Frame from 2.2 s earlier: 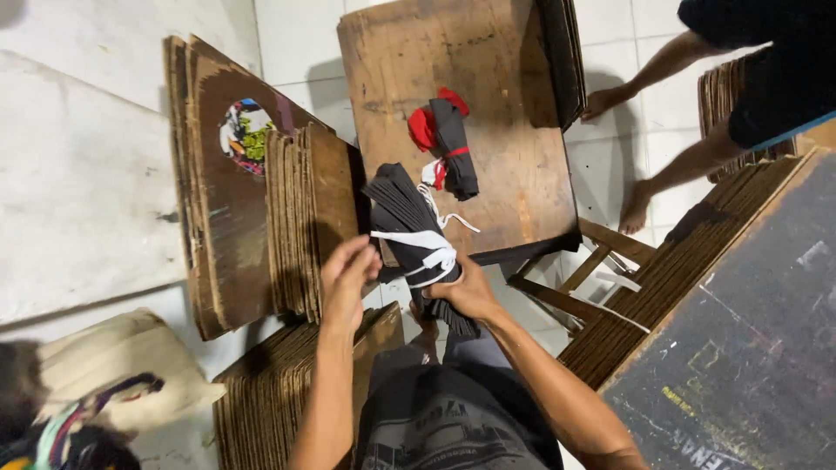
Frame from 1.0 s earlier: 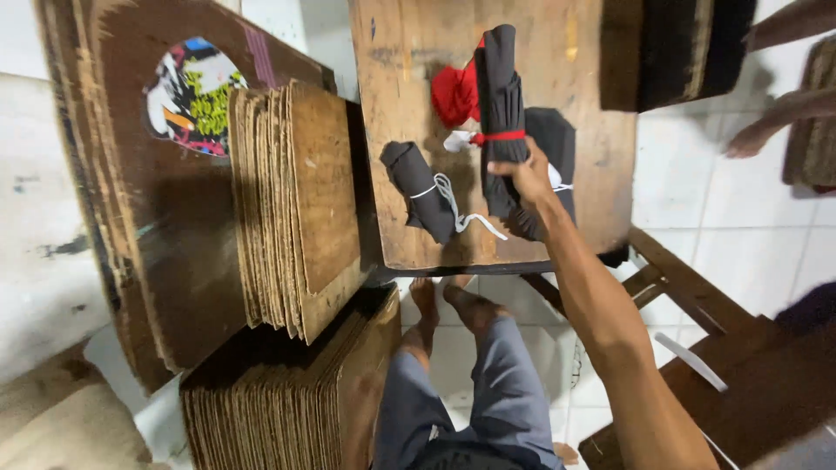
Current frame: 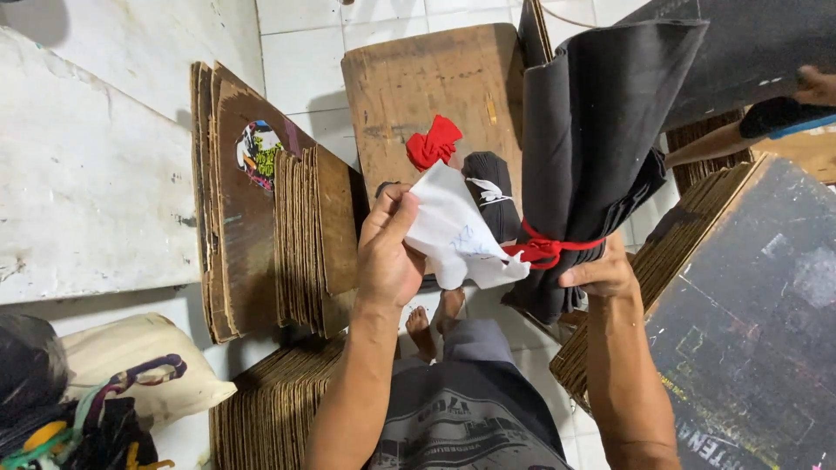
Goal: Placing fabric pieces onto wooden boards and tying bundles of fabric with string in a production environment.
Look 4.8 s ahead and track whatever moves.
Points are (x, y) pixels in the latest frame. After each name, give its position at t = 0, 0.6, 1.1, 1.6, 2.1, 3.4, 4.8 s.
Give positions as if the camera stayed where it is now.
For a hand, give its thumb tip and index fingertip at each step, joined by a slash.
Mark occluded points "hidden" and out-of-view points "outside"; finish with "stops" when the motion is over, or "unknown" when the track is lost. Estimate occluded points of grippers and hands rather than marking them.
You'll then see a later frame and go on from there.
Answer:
large bundle of black fabric pieces: (588, 170) (552, 168) (614, 204) outside outside (803, 345) (812, 400)
red string with white tag: (536, 251) (518, 244) (589, 294) (770, 406) outside outside outside
left hand: (405, 197)/(415, 196) (463, 194)/(431, 140) (622, 239)/(592, 176) (825, 361)/(796, 301) outside (806, 317)/(767, 299) outside
right hand: (561, 276)/(553, 212) (541, 277)/(531, 213) (606, 312)/(621, 308) (783, 453)/(773, 463) outside outside outside

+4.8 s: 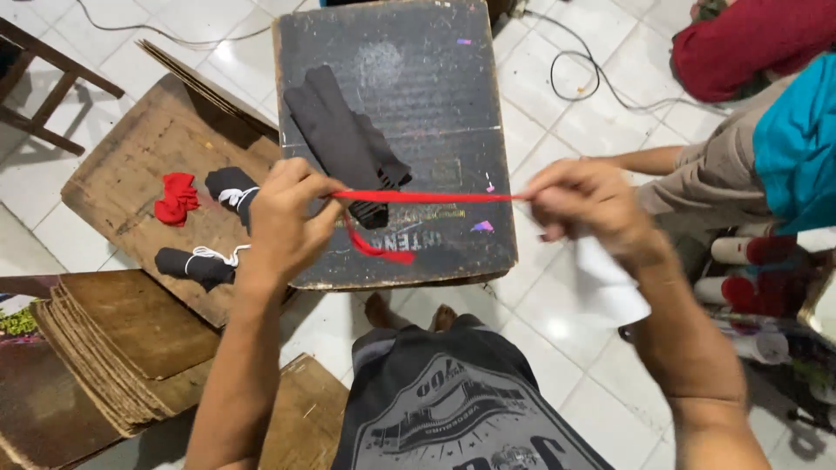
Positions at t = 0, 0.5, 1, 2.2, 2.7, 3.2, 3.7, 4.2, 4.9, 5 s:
large bundle of black fabric pieces: (345, 144) (345, 144) (345, 144) (305, 153) (281, 132) (279, 139) (269, 155) (235, 266) outside outside

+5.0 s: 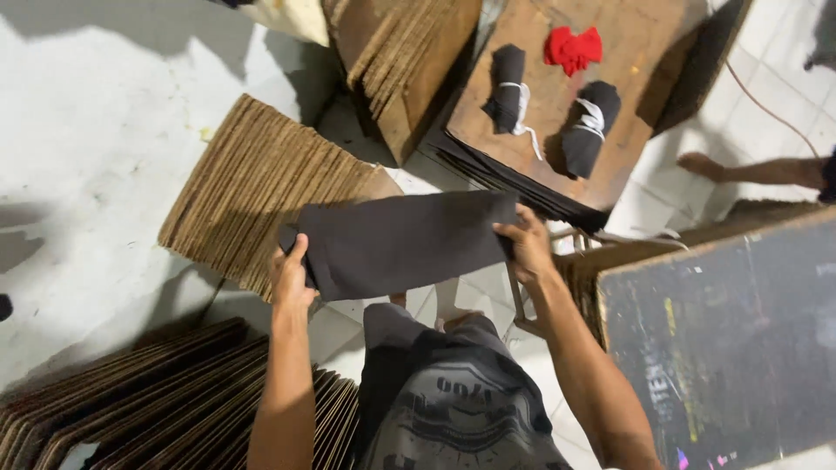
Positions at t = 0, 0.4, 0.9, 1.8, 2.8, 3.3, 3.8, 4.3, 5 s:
large bundle of black fabric pieces: (405, 244) (233, 180) (235, 161) (199, 142) stops
black fabric piece: hidden hidden (273, 188) (271, 193) (237, 178) (241, 188) (186, 172) (175, 156) (768, 343)
left hand: (305, 232)/(299, 232) (186, 238)/(190, 251) (281, 263)/(267, 253) (247, 255)/(242, 269) (222, 208)/(212, 206) (181, 234)/(171, 233) (90, 219)/(79, 211) (26, 201)/(21, 167) (708, 200)/(715, 194)
right hand: (493, 227)/(505, 207) (380, 165)/(391, 145) (469, 292)/(474, 282) (382, 223)/(387, 219) (290, 207)/(283, 186) (331, 180)/(320, 170) (298, 140)/(277, 126) (328, 140)/(302, 113) outside

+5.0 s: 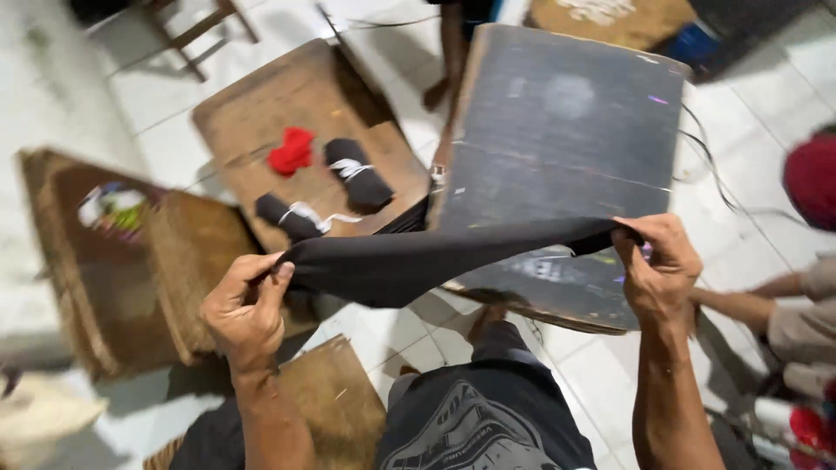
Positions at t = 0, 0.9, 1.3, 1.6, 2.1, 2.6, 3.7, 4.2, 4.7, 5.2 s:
black fabric piece: (438, 258) (614, 5) (575, 69) (574, 78) (570, 100) (568, 108) (573, 96) (571, 102) stops
left hand: (283, 264)/(279, 259) (491, 12)/(488, 22) (482, 90)/(481, 81) (477, 104)/(474, 97) (467, 131)/(469, 123) (467, 137)/(468, 130) (482, 72)/(475, 62) (475, 67)/(474, 64) (472, 69)/(472, 65) (501, 74)/(485, 44)
right hand: (618, 230)/(620, 224) (725, 55)/(732, 58) (654, 123)/(660, 114) (654, 143)/(657, 136) (652, 170)/(654, 162) (652, 182)/(653, 174) (670, 113)/(681, 106) (677, 121)/(686, 120) (679, 122)/(685, 119) (634, 115)/(649, 94)

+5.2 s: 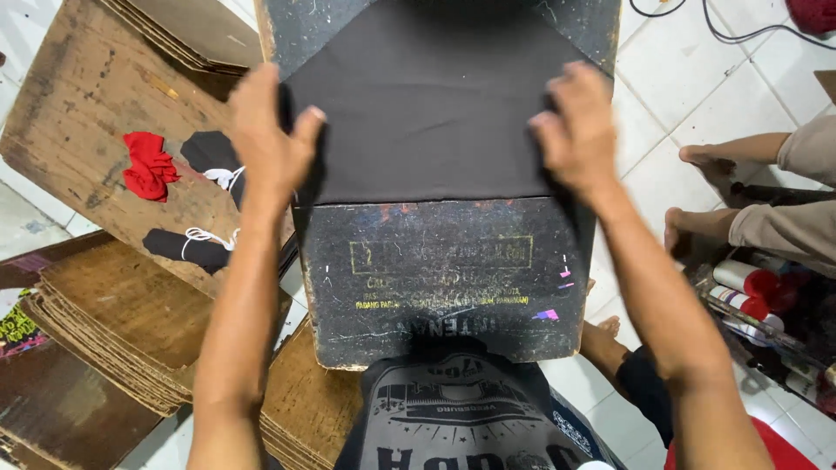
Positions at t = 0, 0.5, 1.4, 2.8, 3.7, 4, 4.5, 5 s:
left hand: (320, 112)/(274, 70) (340, 191)/(272, 131) (392, 138)/(347, 87) (386, 124)/(320, 83) (371, 133)/(293, 88) (467, 143)/(411, 70) (536, 186)/(517, 107) (535, 190)/(519, 110)
right hand: (534, 119)/(551, 85) (412, 216)/(397, 169) (466, 197)/(482, 147) (513, 141)/(546, 90) (552, 131)/(609, 78) (528, 173)/(568, 104) (563, 157)/(613, 90) (561, 174)/(604, 115)

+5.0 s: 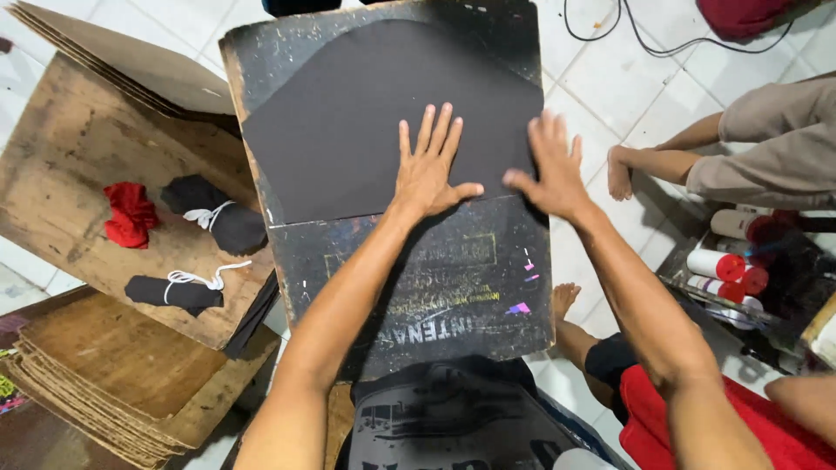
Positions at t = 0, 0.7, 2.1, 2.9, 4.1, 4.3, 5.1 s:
black fabric piece: hidden hidden outside outside (426, 418) (420, 353) (425, 220)
left hand: (483, 189)/(458, 121) (392, 273)/(360, 247) outside outside (286, 427)/(271, 391) (284, 313)/(284, 315) (342, 292)/(331, 298)
right hand: (505, 174)/(534, 119) (482, 216)/(504, 175) outside/(370, 459) outside (537, 416)/(572, 357) (581, 332)/(626, 282) (529, 227)/(538, 224)

